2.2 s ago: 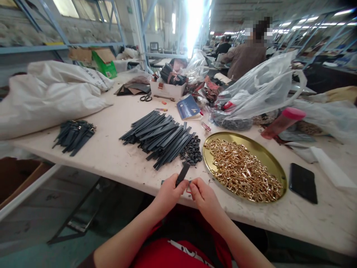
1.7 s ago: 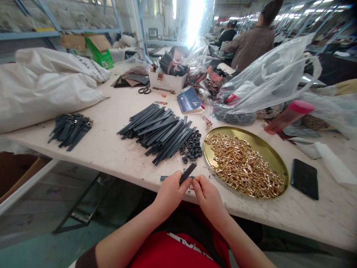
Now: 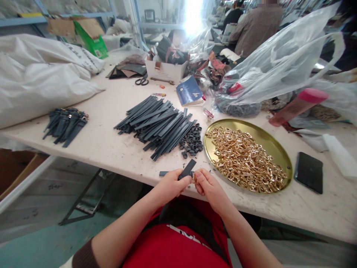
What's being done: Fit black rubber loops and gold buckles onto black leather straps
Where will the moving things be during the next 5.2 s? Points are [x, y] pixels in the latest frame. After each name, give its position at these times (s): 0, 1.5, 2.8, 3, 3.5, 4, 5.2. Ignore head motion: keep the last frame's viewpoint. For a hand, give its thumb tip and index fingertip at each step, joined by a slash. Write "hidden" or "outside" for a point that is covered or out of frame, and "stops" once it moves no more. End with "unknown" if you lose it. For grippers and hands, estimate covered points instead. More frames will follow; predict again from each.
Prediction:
black leather strap: [186, 171] [182, 178] [190, 179] [192, 181] [191, 179] [189, 178] [177, 170]
gold buckle: [194, 177] [193, 171] [184, 184] [185, 184] [185, 182] [184, 181] hidden
left hand: [193, 178]/[189, 183] [182, 180]/[184, 186] [188, 186]/[185, 191] [189, 187]/[185, 194] [189, 184]/[184, 189] [186, 180]/[184, 189] [181, 172]/[181, 177]
right hand: [197, 172]/[197, 184] [195, 171]/[194, 166] [191, 183]/[188, 182] [188, 191]/[186, 183] [189, 183]/[188, 181] [189, 182]/[188, 182] [194, 160]/[192, 162]

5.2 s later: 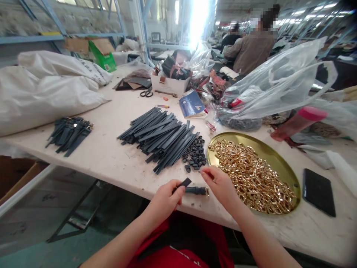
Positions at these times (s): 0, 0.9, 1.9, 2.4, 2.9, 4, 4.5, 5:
black leather strap: [182, 186] [188, 194] [185, 203] [187, 194] [193, 204] [192, 218] [192, 212] [191, 213]
gold buckle: hidden hidden hidden [202, 179] [211, 201] [216, 228] [209, 212] [208, 216]
small black rubber loop: hidden [195, 190] [195, 203] [193, 193] hidden hidden hidden hidden
left hand: [186, 189]/[186, 194] [194, 194]/[192, 204] [189, 199]/[183, 196] [191, 201]/[196, 193] [195, 210]/[199, 200] [192, 223]/[188, 237] [191, 216]/[190, 230] [193, 218]/[190, 232]
right hand: [199, 175]/[197, 177] [197, 189]/[194, 190] [196, 196]/[190, 200] [197, 188]/[201, 189] [197, 199]/[195, 200] [196, 210]/[194, 213] [196, 207]/[192, 207] [195, 209]/[190, 206]

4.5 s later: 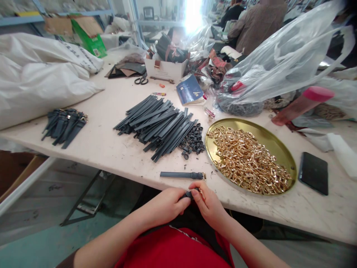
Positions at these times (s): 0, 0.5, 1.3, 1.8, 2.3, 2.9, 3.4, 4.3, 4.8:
black leather strap: [188, 195] [188, 196] [176, 202] [169, 217] [177, 169] [149, 148] [80, 136] stops
black leather strap with gold buckle: [182, 175] [182, 175] [182, 175] [182, 175] [182, 175] [151, 156] hidden hidden hidden
black leather strap: hidden hidden hidden hidden hidden hidden hidden [196, 174] [177, 184]
gold buckle: [200, 191] [199, 193] [198, 192] [197, 192] [199, 167] [159, 147] [133, 137] [90, 121] [90, 121]
small black rubber loop: hidden hidden [195, 193] [191, 198] [195, 168] hidden hidden hidden hidden
left hand: [188, 199]/[187, 211] [190, 200]/[187, 213] [189, 187]/[190, 197] [188, 194]/[189, 198] [172, 158]/[180, 168] [136, 155]/[143, 147] [108, 118]/[106, 116] [186, 163]/[189, 155] [183, 161]/[187, 159]
right hand: [193, 191]/[189, 191] [192, 193]/[187, 190] [199, 184]/[189, 185] [192, 188]/[183, 187] [198, 166]/[195, 167] [198, 173]/[197, 163] [191, 170]/[191, 163] [191, 179]/[193, 188] [201, 152]/[199, 150]

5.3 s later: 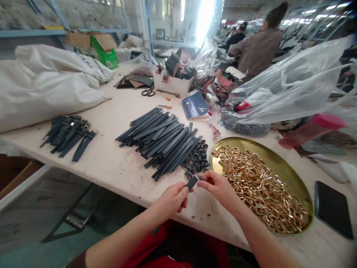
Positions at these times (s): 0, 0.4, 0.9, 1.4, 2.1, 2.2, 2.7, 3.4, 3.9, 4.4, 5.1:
black leather strap: [185, 190] [195, 201] [194, 193] [194, 181] [192, 192] [193, 189] [199, 203] [199, 203] [196, 209] [178, 186] [193, 207]
gold buckle: hidden hidden hidden [210, 185] [204, 199] [206, 197] [199, 217] [195, 216] [192, 213] [193, 213] [196, 213]
small black rubber loop: [200, 179] [200, 201] hidden hidden hidden hidden hidden hidden hidden hidden hidden
small black rubber loop: hidden hidden hidden hidden hidden hidden hidden hidden hidden [187, 175] [206, 208]
left hand: [189, 188]/[193, 194] [198, 203]/[198, 214] [199, 197]/[199, 207] [202, 188]/[200, 189] [201, 198]/[198, 203] [197, 196]/[196, 204] [197, 214]/[195, 225] [197, 211]/[195, 218] [199, 217]/[190, 223] [179, 187]/[179, 192] [192, 210]/[194, 199]
right hand: [199, 181]/[204, 184] [202, 200]/[201, 195] [220, 182]/[219, 184] [214, 183]/[213, 186] [202, 201]/[201, 191] [206, 198]/[205, 191] [202, 208]/[203, 206] [205, 201]/[202, 208] [196, 211]/[198, 212] [189, 178]/[188, 180] [205, 206]/[198, 203]

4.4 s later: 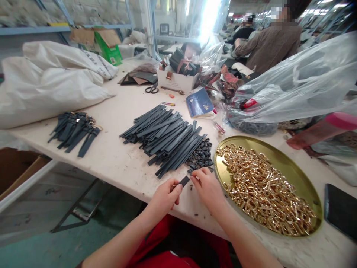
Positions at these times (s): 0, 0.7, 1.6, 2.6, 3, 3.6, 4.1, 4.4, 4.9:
black leather strap: [181, 184] [201, 213] [199, 211] [200, 199] [191, 187] stops
black leather strap: hidden hidden hidden hidden hidden [180, 222] [194, 201] [195, 196] [204, 196]
gold buckle: [194, 206] [195, 203] [215, 202] [209, 201] [210, 198] [211, 194] stops
small black rubber loop: [190, 173] [210, 206] [203, 208] hidden hidden hidden hidden hidden hidden
small black rubber loop: hidden hidden hidden hidden hidden hidden [212, 186] [209, 186] [203, 196]
left hand: [183, 184]/[182, 189] [196, 207]/[197, 197] [200, 214]/[197, 210] [201, 205]/[205, 186] [177, 156]/[175, 157] [193, 210]/[198, 201] [195, 205]/[197, 209] [193, 202]/[195, 209] [199, 201]/[201, 204]
right hand: [192, 176]/[191, 178] [209, 204]/[202, 201] [205, 203]/[207, 202] [203, 199]/[198, 192] [202, 190]/[201, 186] [211, 172]/[210, 175] [209, 188]/[213, 190] [211, 186]/[211, 187] [198, 202]/[200, 195]

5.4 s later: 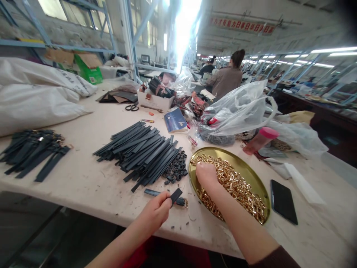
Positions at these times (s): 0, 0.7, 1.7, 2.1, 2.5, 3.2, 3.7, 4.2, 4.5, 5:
black leather strap: [174, 197] [164, 200] [169, 203] [173, 212] [174, 215] [175, 227] [169, 207] [164, 190] [167, 196] [168, 213]
gold buckle: hidden [172, 199] [181, 199] [171, 211] [171, 219] [171, 225] hidden hidden hidden hidden
small black rubber loop: hidden hidden hidden hidden hidden hidden hidden [179, 176] [177, 193] [172, 210]
left hand: [172, 198]/[171, 205] [169, 204]/[169, 204] [171, 204]/[172, 212] [174, 218]/[176, 217] [176, 219]/[174, 225] [174, 231]/[171, 236] [171, 210]/[172, 210] [166, 191]/[165, 198] [169, 197]/[169, 205] [171, 217]/[173, 224]
right hand: [199, 168]/[197, 171] [171, 199]/[176, 196] [183, 200]/[183, 196] [175, 211]/[175, 214] [182, 212]/[179, 217] [177, 228]/[179, 226] [181, 186]/[179, 187] [179, 179]/[180, 181] [179, 191]/[179, 195] [175, 209]/[174, 206]

